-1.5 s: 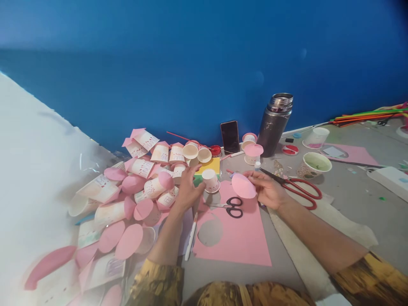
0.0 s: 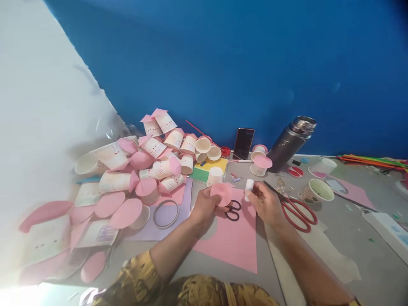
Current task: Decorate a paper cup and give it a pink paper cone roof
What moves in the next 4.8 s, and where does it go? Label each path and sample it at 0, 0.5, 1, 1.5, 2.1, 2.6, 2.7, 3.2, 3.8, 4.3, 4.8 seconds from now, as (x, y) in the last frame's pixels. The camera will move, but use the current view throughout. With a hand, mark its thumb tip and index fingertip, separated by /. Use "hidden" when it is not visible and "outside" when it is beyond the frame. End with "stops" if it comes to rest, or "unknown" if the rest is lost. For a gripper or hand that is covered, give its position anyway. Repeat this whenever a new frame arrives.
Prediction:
pink paper cone: (221, 194) (226, 192) (225, 198) (225, 198) (226, 203) stops
white glue tube: (249, 189) (233, 203) (230, 205) (235, 205) (233, 211) (235, 208) (236, 207) (236, 207) (236, 207) (237, 209) (242, 203)
left hand: (224, 200)/(226, 192) (222, 202)/(223, 181) (223, 205)/(224, 180) (226, 206)/(224, 183) (233, 195)/(230, 200) (231, 193)/(228, 201) (231, 193)/(229, 202) (229, 189)/(231, 203) (232, 204)/(237, 197) (232, 206)/(238, 199) (227, 201)/(216, 205)
right hand: (246, 191)/(246, 191) (231, 204)/(229, 202) (231, 204)/(228, 205) (234, 203)/(230, 203) (234, 210)/(230, 210) (234, 205)/(233, 206) (235, 204)/(234, 204) (233, 205)/(231, 203) (234, 207)/(229, 202) (234, 207)/(229, 201) (239, 202)/(236, 195)

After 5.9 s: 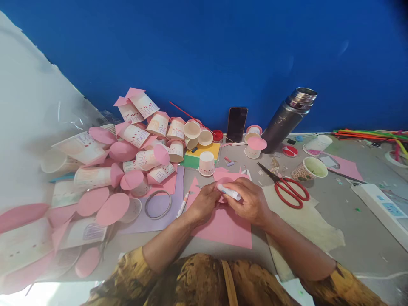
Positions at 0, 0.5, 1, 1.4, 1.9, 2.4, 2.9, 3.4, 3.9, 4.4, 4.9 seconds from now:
pink paper cone: (222, 187) (223, 193) (223, 189) (224, 184) (223, 190) (231, 191) (230, 188) (228, 184) (227, 184) (222, 187) (222, 189)
white glue tube: (229, 192) (231, 189) (230, 191) (237, 183) (232, 186) (236, 181) (240, 180) (238, 178) (238, 176) (229, 186) (229, 188)
left hand: (225, 196)/(222, 196) (225, 199)/(230, 192) (222, 202)/(228, 187) (224, 189)/(224, 191) (216, 194)/(211, 199) (226, 190)/(229, 182) (218, 191)/(217, 193) (222, 188)/(223, 190) (219, 187)/(216, 193) (218, 190)/(222, 189) (218, 192)/(224, 189)
right hand: (226, 191)/(222, 187) (227, 189)/(224, 185) (227, 190)/(223, 185) (231, 183)/(229, 179) (226, 186)/(224, 183) (231, 181)/(231, 178) (236, 180)/(234, 177) (232, 178)/(232, 175) (233, 175)/(233, 174) (223, 187)/(221, 182) (224, 187)/(223, 183)

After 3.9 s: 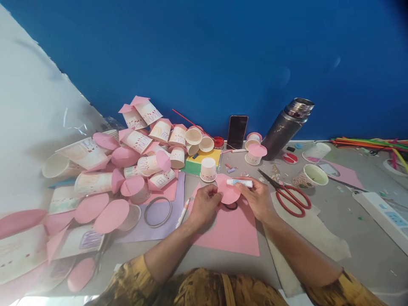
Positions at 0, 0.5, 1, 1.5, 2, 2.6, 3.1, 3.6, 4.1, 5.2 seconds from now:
pink paper cone: (229, 191) (223, 194) (223, 196) (223, 194) (224, 199) (223, 202) (223, 197) (224, 201) stops
white glue tube: (240, 183) (231, 193) (231, 195) (235, 191) (232, 194) (229, 197) (235, 192) (232, 194) (234, 193) (232, 199)
left hand: (221, 194)/(218, 201) (219, 197)/(223, 196) (219, 199)/(225, 196) (214, 198)/(219, 196) (217, 199)/(222, 183) (224, 192)/(228, 201) (215, 198)/(220, 185) (218, 199)/(220, 180) (223, 199)/(220, 180) (218, 202)/(219, 182)
right hand: (235, 182)/(235, 181) (225, 194)/(223, 188) (225, 194)/(224, 190) (230, 189)/(229, 185) (225, 193)/(224, 190) (224, 195)/(223, 191) (230, 190)/(230, 187) (225, 195)/(224, 191) (226, 194)/(227, 190) (226, 197)/(226, 195)

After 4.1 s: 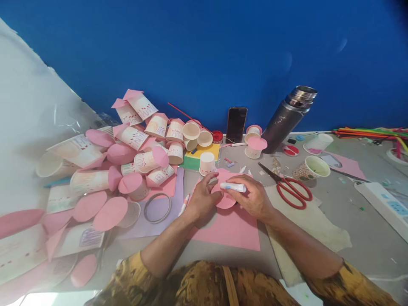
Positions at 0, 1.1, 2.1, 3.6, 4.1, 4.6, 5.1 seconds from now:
white glue tube: (233, 187) (231, 194) (230, 191) (234, 189) (229, 195) (236, 188) (231, 192)
left hand: (222, 194)/(219, 174) (217, 197)/(218, 176) (220, 196)/(225, 197) (217, 195)/(223, 196) (222, 199)/(218, 202) (218, 194)/(222, 190) (222, 200)/(226, 187)

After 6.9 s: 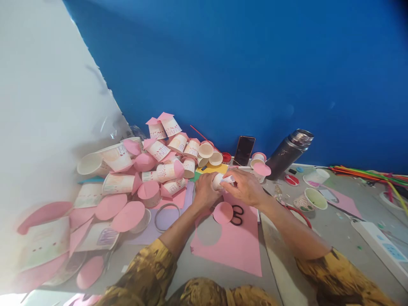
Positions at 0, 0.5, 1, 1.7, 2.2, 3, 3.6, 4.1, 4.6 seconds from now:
decorated white paper cup: (221, 185) (222, 187) (224, 188) (224, 194) (213, 181) (214, 187) (221, 190) (212, 177) hidden
pink paper cone: (223, 212) (223, 212) (223, 212) (223, 212) (223, 212) (223, 212) (251, 188) (242, 168) (231, 160)
white glue tube: (228, 179) (240, 173) (243, 176) (233, 185) (259, 182) (255, 182) stops
right hand: (223, 181)/(225, 181) (233, 172)/(235, 176) (237, 176)/(241, 181) (230, 187)/(229, 188) (259, 185)/(258, 181) (238, 209)/(234, 210) (260, 189)/(259, 192) (252, 167)/(249, 170) (239, 161)/(237, 163)

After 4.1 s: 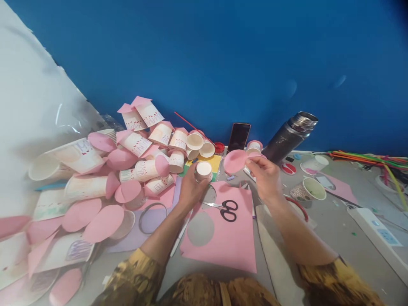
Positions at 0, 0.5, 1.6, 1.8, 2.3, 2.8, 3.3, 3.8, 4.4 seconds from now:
pink paper cone: (235, 162) (223, 152) (205, 164) (206, 164) (205, 166) (204, 166) (205, 165) (206, 166) (200, 162)
right hand: (247, 160)/(244, 163) (233, 153)/(231, 155) (221, 159)/(216, 159) (211, 167)/(212, 155) (206, 169)/(204, 160) (213, 162)/(212, 155) (213, 168)/(211, 157) (221, 171)/(215, 158) (221, 173)/(214, 157)

